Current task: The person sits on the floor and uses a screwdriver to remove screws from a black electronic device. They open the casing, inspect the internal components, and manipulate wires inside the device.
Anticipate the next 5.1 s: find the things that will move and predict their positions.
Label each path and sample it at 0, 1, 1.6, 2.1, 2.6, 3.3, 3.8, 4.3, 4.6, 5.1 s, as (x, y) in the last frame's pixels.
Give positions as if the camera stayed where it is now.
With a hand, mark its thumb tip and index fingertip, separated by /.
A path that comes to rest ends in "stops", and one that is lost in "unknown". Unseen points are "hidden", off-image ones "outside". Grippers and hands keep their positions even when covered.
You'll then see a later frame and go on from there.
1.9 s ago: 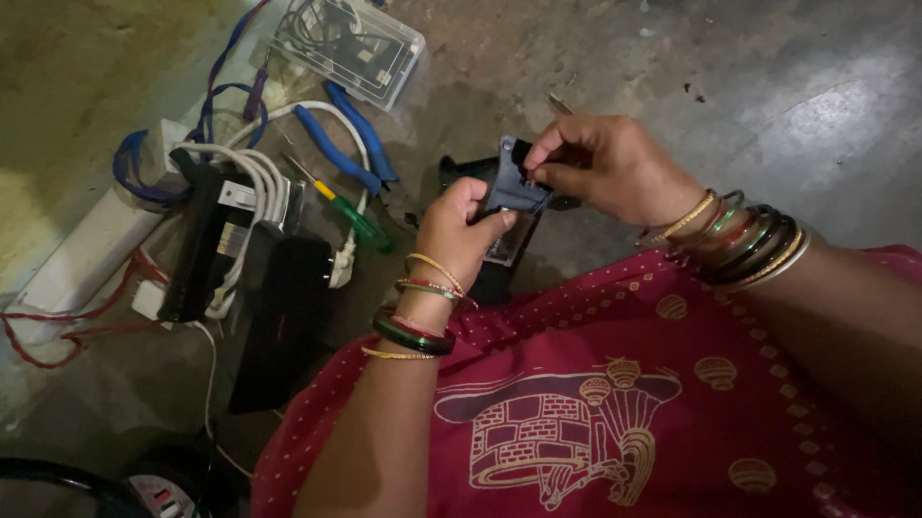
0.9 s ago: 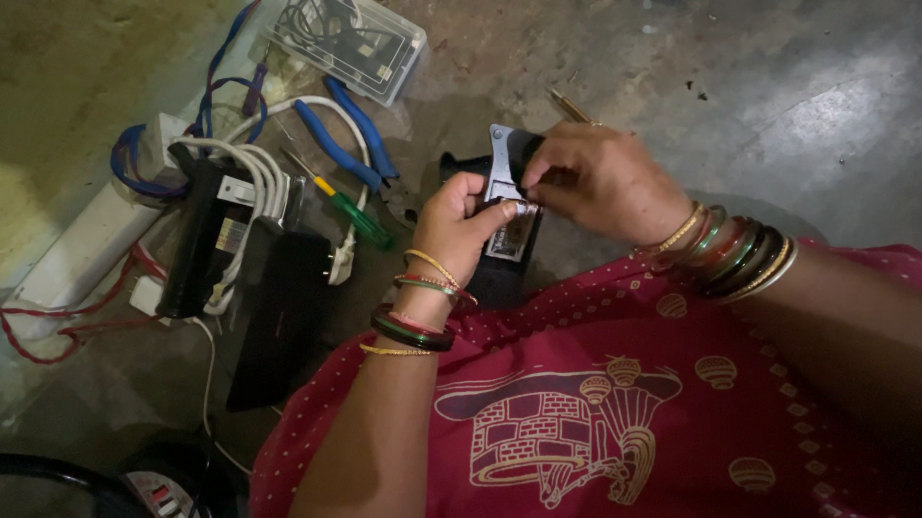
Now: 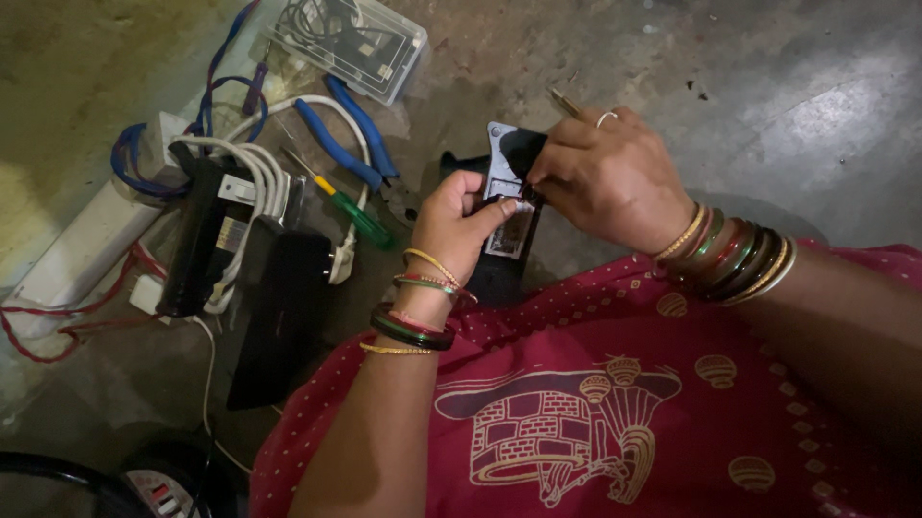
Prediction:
black plastic casing half with battery: (509, 219) (507, 223) (508, 226) (509, 224) (509, 221) (502, 217) (494, 212) (487, 206) (496, 213) (504, 219)
short thin red and black wire: (524, 187) (515, 201) (520, 197) (520, 185) (521, 186) (511, 195) (510, 191) (498, 179) (509, 187) (508, 186)
left hand: (511, 203)/(503, 191) (509, 207)/(499, 196) (511, 211)/(501, 199) (511, 208)/(501, 198) (511, 208)/(501, 198) (501, 198)/(489, 192) (492, 195)/(476, 191) (482, 186)/(471, 179) (494, 189)/(481, 183) (504, 194)/(489, 187)
right hand: (540, 189)/(540, 179) (532, 198)/(526, 187) (538, 196)/(529, 185) (537, 182)/(535, 170) (541, 185)/(540, 178) (526, 199)/(520, 184) (529, 199)/(521, 173) (546, 185)/(535, 152) (532, 192)/(520, 177) (525, 188)/(522, 163)

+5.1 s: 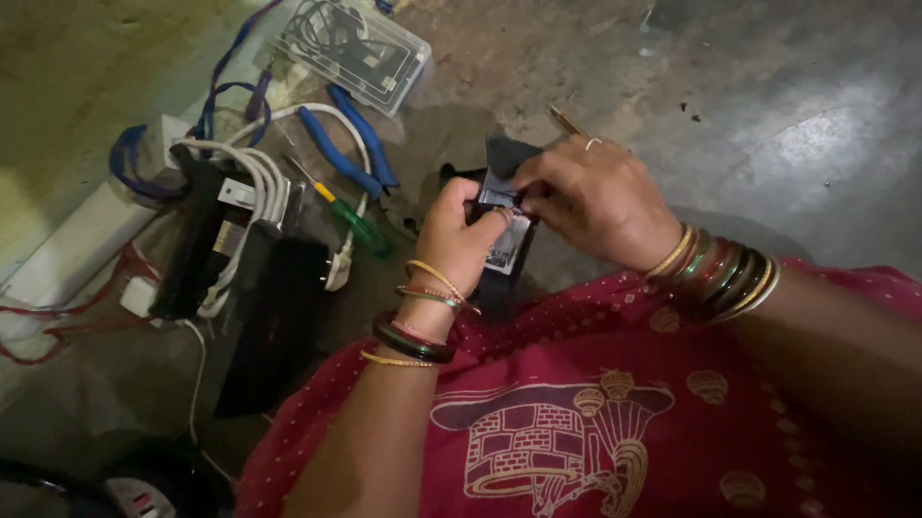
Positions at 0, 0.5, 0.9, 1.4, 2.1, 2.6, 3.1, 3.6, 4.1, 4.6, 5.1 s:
black plastic casing half with battery: (506, 233) (455, 186) (408, 189) (281, 316) (314, 442) (342, 483) (353, 495) (379, 359) (395, 295) (391, 293) (382, 286)
short thin red and black wire: (516, 203) (413, 161) (413, 161) (413, 161) (292, 300) (296, 372) (348, 406) hidden hidden hidden hidden
left hand: (507, 209)/(492, 201) (447, 166)/(433, 158) (384, 171)/(364, 163) (242, 308)/(201, 275) (292, 419)/(258, 384) (328, 472)/(271, 435) (351, 486)/(293, 445) (371, 344)/(288, 301) (382, 274)/(298, 206) (378, 277)/(299, 210) (364, 266)/(299, 210)
right hand: (530, 205)/(527, 180) (545, 177)/(543, 145) (499, 185)/(485, 126) (355, 336)/(335, 288) outside outside outside outside (348, 326)/(304, 336) (383, 289)/(319, 311) (324, 303)/(298, 306)

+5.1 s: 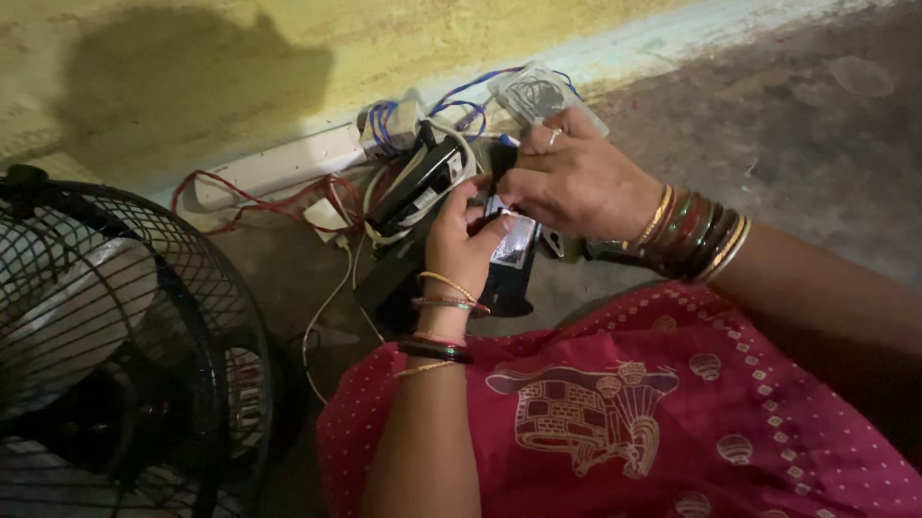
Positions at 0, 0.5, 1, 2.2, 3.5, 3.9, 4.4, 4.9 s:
black plastic casing half with battery: (513, 237) (510, 266) (551, 277) (551, 277) (551, 277) (528, 291) (535, 251) (567, 206)
short thin red and black wire: hidden hidden (558, 255) (561, 249) (546, 248) (557, 233) (575, 222) (621, 169)
left hand: (511, 220)/(489, 178) (506, 262)/(505, 203) (558, 273)/(552, 244) (554, 249)/(545, 267) (526, 254)/(522, 253) (518, 303)/(501, 266) (524, 264)/(512, 237) (547, 227)/(535, 197)
right hand: (515, 205)/(512, 195) (571, 239)/(569, 225) (570, 258)/(569, 249) (569, 255)/(563, 245) (566, 250)/(566, 249) (576, 236)/(572, 233) (596, 222)/(592, 216) (640, 169)/(634, 160)

